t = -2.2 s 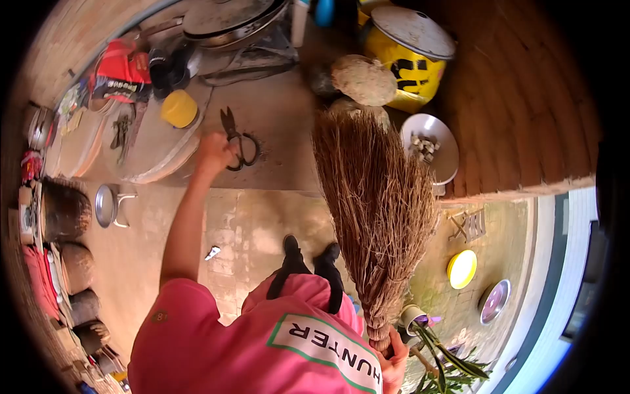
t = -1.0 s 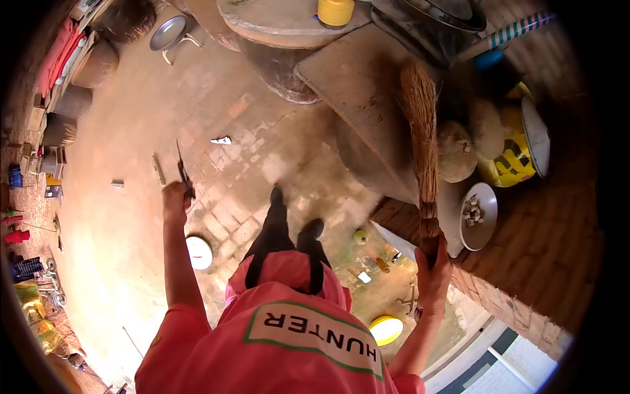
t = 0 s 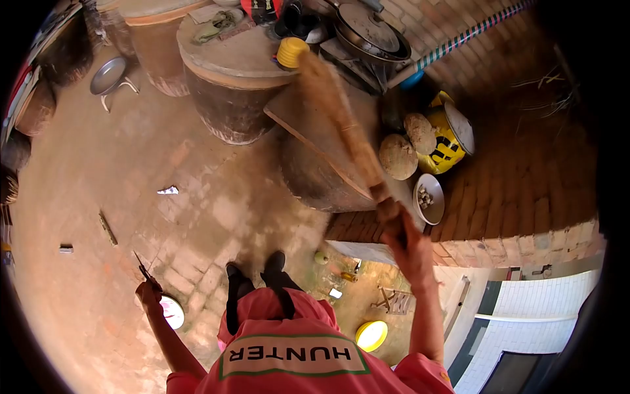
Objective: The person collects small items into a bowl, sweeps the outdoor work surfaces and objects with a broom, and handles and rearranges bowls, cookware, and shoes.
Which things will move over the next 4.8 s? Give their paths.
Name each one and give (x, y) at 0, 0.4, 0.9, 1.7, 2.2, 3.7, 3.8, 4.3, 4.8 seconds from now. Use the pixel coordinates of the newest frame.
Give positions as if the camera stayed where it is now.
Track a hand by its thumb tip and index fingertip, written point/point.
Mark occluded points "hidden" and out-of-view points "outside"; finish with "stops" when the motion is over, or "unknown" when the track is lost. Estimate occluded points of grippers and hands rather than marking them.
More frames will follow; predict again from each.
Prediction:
straw broom: (352, 138) (333, 132) (353, 128) (387, 192) (296, 195) (297, 246) (298, 243) (288, 220) (275, 197)
black metal scissors: (147, 275) (156, 281) (164, 272) (163, 276) (158, 273) (350, 144) (356, 143) stops
left hand: (148, 276)/(153, 284) (158, 283)/(163, 291) (168, 274)/(170, 284) (168, 279)/(171, 287) (162, 276)/(165, 283) (346, 158)/(343, 150) (354, 158)/(353, 151) (303, 68)/(292, 49) (302, 44)/(286, 29)
right hand: (390, 236)/(403, 204) (375, 192)/(380, 166) (399, 212)/(410, 181) (405, 290)/(422, 264) (359, 289)/(367, 264) (312, 287)/(324, 281) (317, 284)/(328, 277) (318, 265)/(328, 259) (281, 243)/(294, 246)

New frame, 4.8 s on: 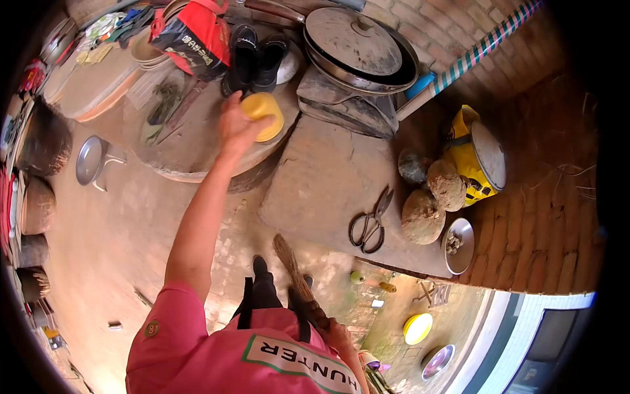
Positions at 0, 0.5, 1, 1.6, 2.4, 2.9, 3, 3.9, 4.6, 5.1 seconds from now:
straw broom: (298, 281) (298, 275) (319, 280) (324, 276) (333, 281) (315, 276) (308, 275) (235, 263) (302, 155) (225, 205)
yellow bellows air pump: (262, 116) (311, 138) (377, 178) (413, 97) (419, 55) (408, 55) stops
pair of black loafers: (254, 62) (254, 62) (254, 62) (254, 62) (254, 62) (254, 62) (254, 62) (254, 44) (121, 70) (104, 85)
left hand: (271, 116)/(242, 94) (283, 117)/(310, 118) (392, 187)/(372, 146) (439, 117)/(417, 67) (421, 77)/(419, 39) (278, 122)/(283, 105) (259, 102)/(267, 78) (239, 44)/(230, 40) (80, 100)/(81, 90) (71, 115)/(71, 106)
right hand: (315, 328)/(328, 323) (315, 318)/(328, 314) (330, 322)/(341, 319) (338, 318)/(348, 314) (342, 314)/(352, 309) (338, 317)/(348, 307) (336, 319)/(345, 309) (318, 354)/(328, 325) (346, 246)/(360, 223) (327, 300)/(337, 259)

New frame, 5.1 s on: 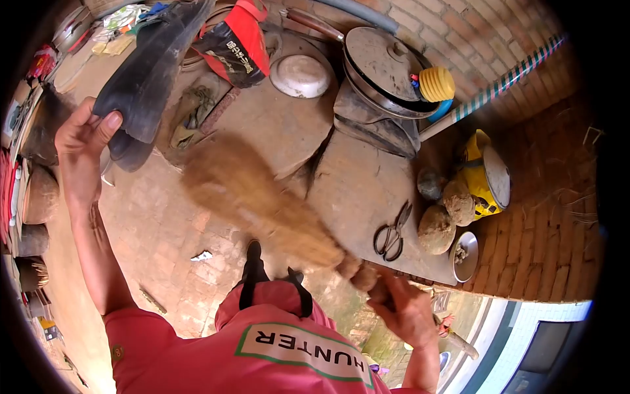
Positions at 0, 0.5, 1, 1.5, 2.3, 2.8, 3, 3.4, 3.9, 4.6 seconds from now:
straw broom: (281, 219) (255, 244) (408, 231) (332, 206) (229, 260) (210, 248) (245, 259) (284, 189) (257, 198) (173, 170)
pair of black loafers: (148, 84) (177, 69) (176, 81) (223, 75) (361, 190) (369, 195) (361, 186) stops
left hand: (118, 117)/(118, 106) (136, 106)/(132, 88) (135, 122)/(134, 107) (173, 114)/(174, 81) (369, 227)/(367, 217) (363, 247)/(373, 226) (327, 233)/(319, 216) (130, 77)/(132, 75) (140, 109)/(143, 109) (94, 129)/(92, 124)
right hand: (371, 302)/(383, 268) (349, 312)/(356, 279) (415, 321)/(435, 300) (385, 314)/(408, 287) (305, 318)/(308, 292) (311, 316)/(312, 294) (314, 311)/(317, 288) (296, 290)/(305, 269) (297, 303)/(297, 285) (218, 200)/(222, 161)

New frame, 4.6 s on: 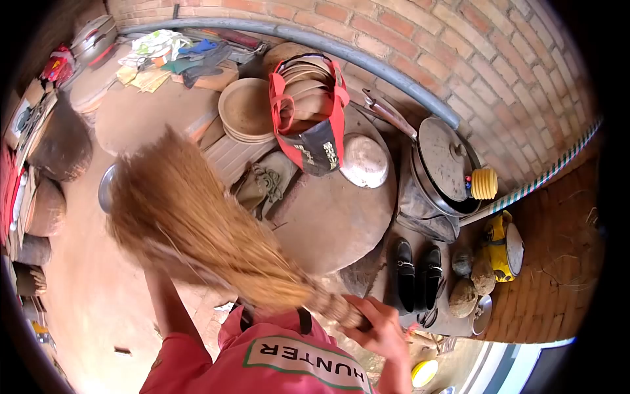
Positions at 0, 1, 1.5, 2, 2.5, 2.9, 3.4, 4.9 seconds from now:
straw broom: (241, 261) (223, 181) stops
red and black tote bag of bowls: (309, 113) (312, 108) (319, 116) (314, 110) (309, 115) (315, 106) (329, 123) (333, 138)
left hand: (140, 210)/(137, 201) (261, 91)/(276, 75) (269, 75)/(273, 71) (279, 32)/(280, 32) (290, 36)/(298, 27) (266, 149)/(270, 142) (282, 122)/(292, 129) (287, 173)/(292, 164)
right hand: (343, 328)/(348, 297) (277, 213)/(287, 202) (344, 87)/(344, 103) (340, 57)/(337, 55) (290, 32)/(308, 24) (314, 26)/(322, 16) (311, 28)/(327, 17) (265, 36)/(282, 23)

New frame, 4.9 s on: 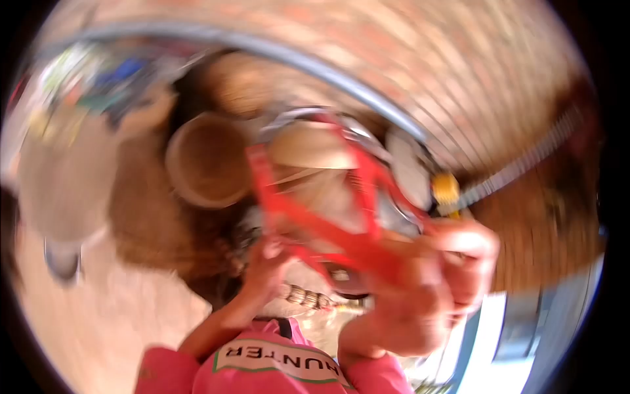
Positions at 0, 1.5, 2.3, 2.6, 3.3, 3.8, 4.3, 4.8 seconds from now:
red and black tote bag of bowls: (320, 192) (470, 255) (517, 222) (505, 197) (478, 179) (456, 177) stops
left hand: (291, 252)/(289, 237) (444, 292)/(445, 285) (505, 233)/(503, 227) (495, 209)/(492, 201) (472, 191)/(470, 188) (463, 191)/(460, 188) (462, 192)/(456, 189) (464, 200)/(457, 191)
right hand: (422, 255)/(435, 219) (520, 311)/(527, 306) (559, 234)/(561, 225) (546, 210)/(545, 204) (511, 185)/(509, 182) (492, 170)/(492, 164) (484, 162)/(483, 161) (483, 173)/(482, 174)

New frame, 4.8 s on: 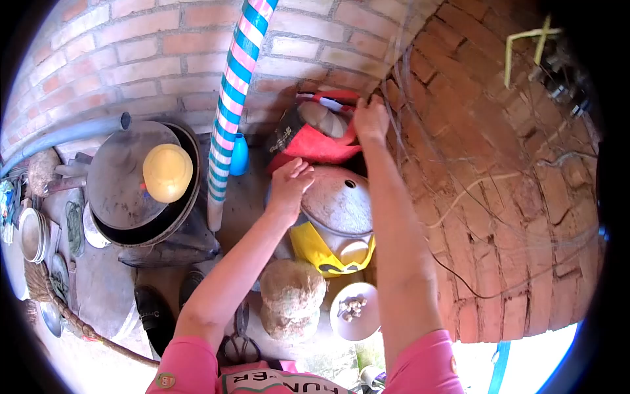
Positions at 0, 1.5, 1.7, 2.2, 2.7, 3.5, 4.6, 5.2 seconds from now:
stack of beige bowls: (33, 234) (33, 234) (33, 234) (33, 234) (33, 234) (33, 237) (35, 305) (139, 367)
left hand: (313, 174)/(302, 159) (101, 378)/(97, 370) (92, 377)/(89, 371) (61, 349)/(57, 340) unknown
right hand: (363, 97)/(369, 101) (126, 384)/(122, 378) (100, 374)/(94, 367) (50, 291)/(52, 284) (36, 243)/(46, 243) (41, 245)/(45, 247) (54, 342)/(47, 320) (166, 389)/(173, 368)

